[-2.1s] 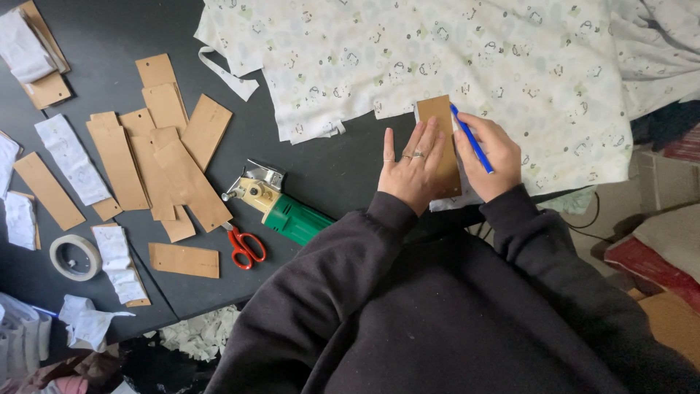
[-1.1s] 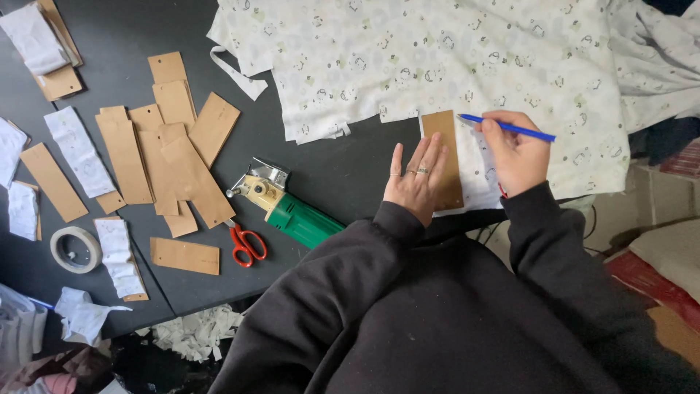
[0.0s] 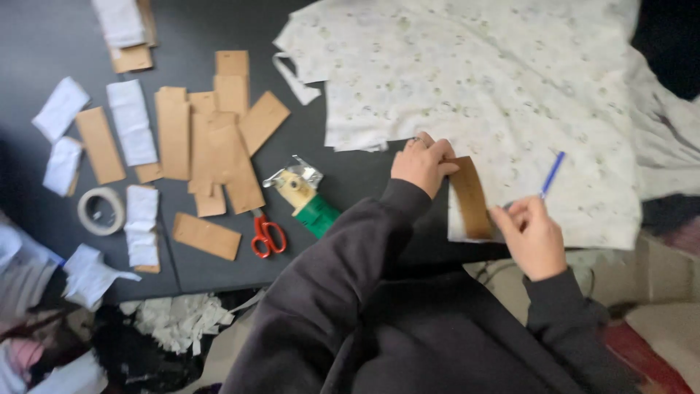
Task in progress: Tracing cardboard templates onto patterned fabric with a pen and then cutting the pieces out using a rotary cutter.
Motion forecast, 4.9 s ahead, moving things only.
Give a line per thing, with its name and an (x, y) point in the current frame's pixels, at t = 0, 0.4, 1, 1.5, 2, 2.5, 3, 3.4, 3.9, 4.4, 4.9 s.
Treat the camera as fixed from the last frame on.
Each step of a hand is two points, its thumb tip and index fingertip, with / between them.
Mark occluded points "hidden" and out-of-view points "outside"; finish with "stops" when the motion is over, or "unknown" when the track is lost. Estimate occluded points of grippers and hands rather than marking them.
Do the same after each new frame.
blue pen: (549, 181) (516, 195) stops
green electric rotary cutter: (307, 207) (313, 202) (383, 241) (512, 347) (512, 332) (516, 312) (519, 284) (523, 254) (533, 212) (590, 168) (564, 151)
brown cardboard template: (470, 197) (210, 83) stops
rectangular strip of patterned fabric: hidden hidden hidden hidden hidden hidden hidden (464, 208) (461, 195) (455, 196) (451, 196)
left hand: (449, 166)/(443, 154) (218, 139)/(221, 140) (268, 148)/(262, 136) (445, 256)/(460, 249) (444, 257)/(470, 250) (444, 257)/(469, 252) (446, 256)/(466, 251) (447, 257)/(463, 251) (452, 249)/(466, 241) (442, 245)/(452, 241) (441, 244)/(450, 240)
right hand: (495, 214)/(516, 217) (298, 240)/(304, 196) (360, 264)/(372, 227) (485, 346)/(499, 332) (481, 322)/(497, 312) (483, 304)/(498, 299) (483, 276)/(495, 273) (484, 248)/(495, 245) (498, 212)/(509, 213) (577, 199)/(577, 151) (549, 184)/(544, 143)

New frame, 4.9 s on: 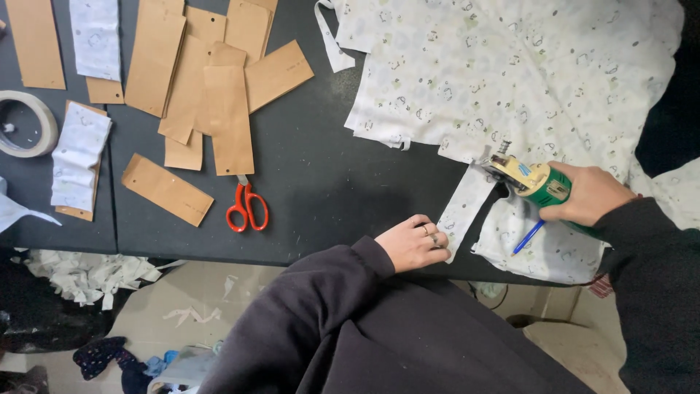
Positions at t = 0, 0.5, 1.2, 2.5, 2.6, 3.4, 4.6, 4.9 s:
green electric rotary cutter: (547, 186) (537, 218) (425, 280) (425, 246) (433, 243) (456, 239) (445, 228) (422, 230)
rectangular strip of patterned fabric: (463, 210) (421, 214) (406, 209) (395, 212) (400, 211) (407, 214) outside outside
left hand: (435, 253)/(445, 252) (385, 244)/(396, 241) (358, 252)/(376, 240) (356, 251)/(369, 240) (356, 250)/(369, 236) (249, 216)/(246, 209) outside (245, 34)/(234, 19)
right hand: (543, 218)/(544, 177) (518, 240)/(534, 211) (420, 295)/(434, 268) (411, 260)/(427, 231) (418, 256)/(435, 228) (440, 244)/(455, 223) (422, 239)/(450, 212) (412, 242)/(443, 221)

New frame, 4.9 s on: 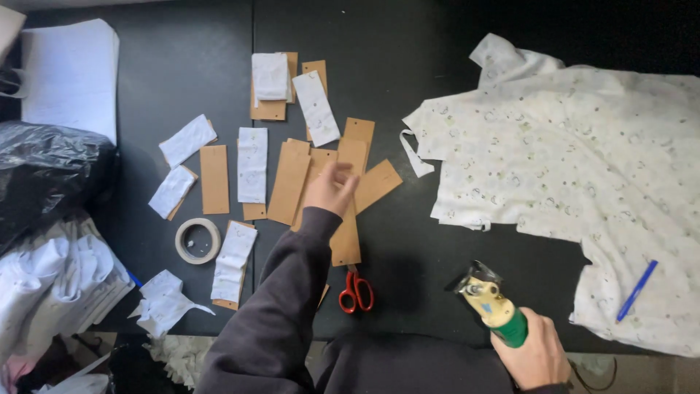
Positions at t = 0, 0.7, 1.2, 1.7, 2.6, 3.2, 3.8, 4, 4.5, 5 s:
blue pen: (637, 290) (621, 297) (617, 285) (604, 283) (604, 312) (604, 330) (589, 343) (590, 351) (595, 337) (517, 325)
green electric rotary cutter: (504, 320) (481, 326) (481, 326) (481, 326) (481, 326) (481, 326) (481, 326) (481, 326) (481, 326) (487, 329)
brown cardboard template with handwriting: (345, 232) (345, 232) (345, 232) (345, 232) (345, 232) (249, 221) (241, 244) stops
large white patterned fabric: (574, 170) (574, 170) (567, 170) (565, 171) (556, 154) (561, 173) (570, 182) (575, 182) (572, 170) (559, 181)
left hand: (355, 176)/(346, 166) (439, 210)/(428, 205) (437, 209)/(421, 190) (442, 218)/(444, 219) (440, 208)/(447, 192) (420, 230)/(405, 230) (461, 107)/(438, 82) (464, 100)/(449, 86) (517, 212)/(525, 180) (429, 261)/(436, 244)
right hand: (495, 332)/(523, 311) (611, 289)/(646, 301) (604, 285)/(612, 287) (598, 287)/(608, 280) outside (590, 330)/(594, 325) (575, 335)/(577, 328) (579, 342)/(582, 337) (577, 327)/(586, 319) (499, 337)/(504, 316)

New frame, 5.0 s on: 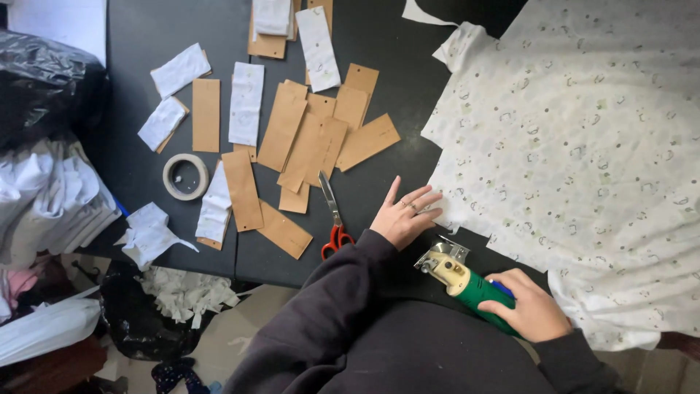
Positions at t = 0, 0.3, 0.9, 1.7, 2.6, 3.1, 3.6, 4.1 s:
blue pen: (503, 290) (469, 296) (455, 239) (420, 207) (521, 172) (479, 177) (475, 175) (472, 161)
green electric rotary cutter: (477, 290) (446, 297) (448, 289) stops
brown cardboard template with handwriting: (243, 190) (243, 190) (243, 190) (243, 190) (495, 169) (458, 185) (456, 179) (454, 173)
large white patterned fabric: (574, 148) (553, 164) (524, 165) (544, 104) stops
left hand: (428, 222)/(437, 205) (423, 213)/(419, 209) (412, 230)/(401, 223) (287, 206)/(275, 204) (412, 198)/(414, 191) (398, 200)/(404, 197) (418, 216)/(434, 206) (426, 230)/(430, 206)
right hand: (488, 298)/(495, 279) (448, 312)/(459, 286) (437, 237)/(438, 228) (403, 211)/(405, 206) (489, 174)/(502, 166) (454, 179)/(474, 165) (453, 176)/(478, 154) (474, 149)/(456, 161)

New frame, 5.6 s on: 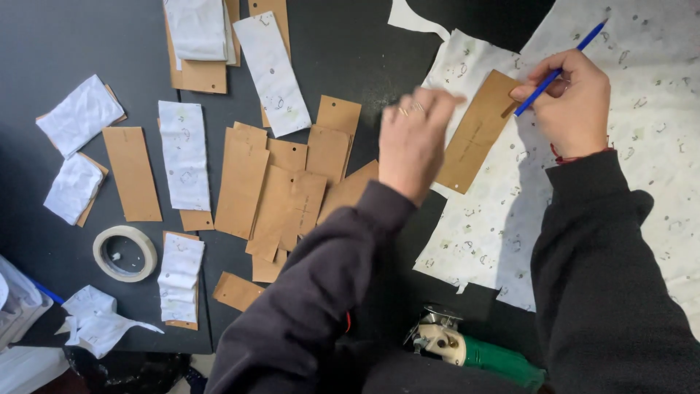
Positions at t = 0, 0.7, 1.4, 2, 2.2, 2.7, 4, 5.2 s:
blue pen: (561, 68) (538, 65) (456, 146) (536, 54) (548, 116) (459, 199) (530, 160) (574, 123)
brown cardboard template with handwriting: (479, 131) (465, 128) (466, 129) (465, 133) (461, 131) (457, 127) (480, 129) (476, 134)
left hand: (431, 121)/(456, 100) (481, 205)/(484, 167) (482, 212)/(483, 178) (473, 205)/(477, 169) (433, 173)/(448, 161) (420, 165)/(442, 154) (463, 130)/(496, 91) (461, 131)/(494, 100)
right hand: (516, 89)/(534, 76) (508, 89)/(524, 80) (454, 159)/(450, 157) (509, 61)/(512, 63) (516, 114)/(517, 117) (444, 190)/(445, 180) (501, 145)/(512, 130) (550, 105)/(549, 93)

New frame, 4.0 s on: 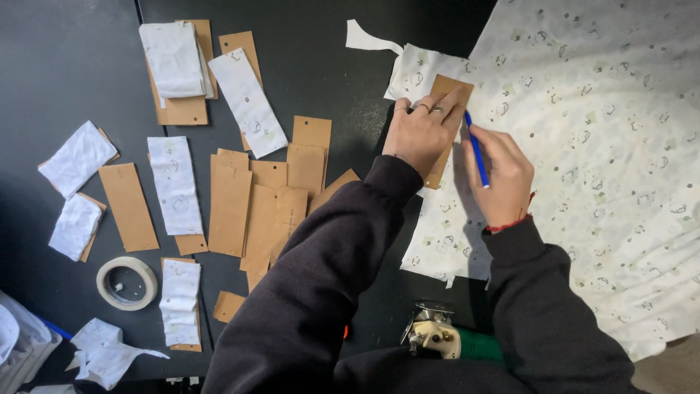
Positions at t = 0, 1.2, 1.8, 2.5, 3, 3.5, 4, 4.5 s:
blue pen: (477, 150) (512, 110) (527, 101) (556, 306) stops
green electric rotary cutter: (468, 345) (468, 345) (468, 345) (477, 393) outside outside (449, 334) (459, 322)
brown cardboard template with handwriting: (445, 131) (443, 137) (442, 139) (452, 151) (457, 163) (367, 139) stops
large white patterned fabric: (569, 153) (569, 153) (569, 153) (569, 153) (569, 153) (569, 153) (622, 212) (630, 215)
left hand: (435, 136)/(458, 96) (433, 137)/(459, 104) (439, 136)/(460, 103) (430, 147)/(434, 110) (435, 150)/(432, 125) (433, 179)/(439, 170) (442, 234)/(460, 236) (440, 231)/(458, 238)
right hand: (468, 144)/(474, 128) (504, 101)/(502, 89) (509, 88)/(510, 88) (449, 372)/(453, 335) (457, 376)/(473, 348) (463, 381)/(455, 350) (443, 311)/(453, 303) (464, 298)/(468, 293)

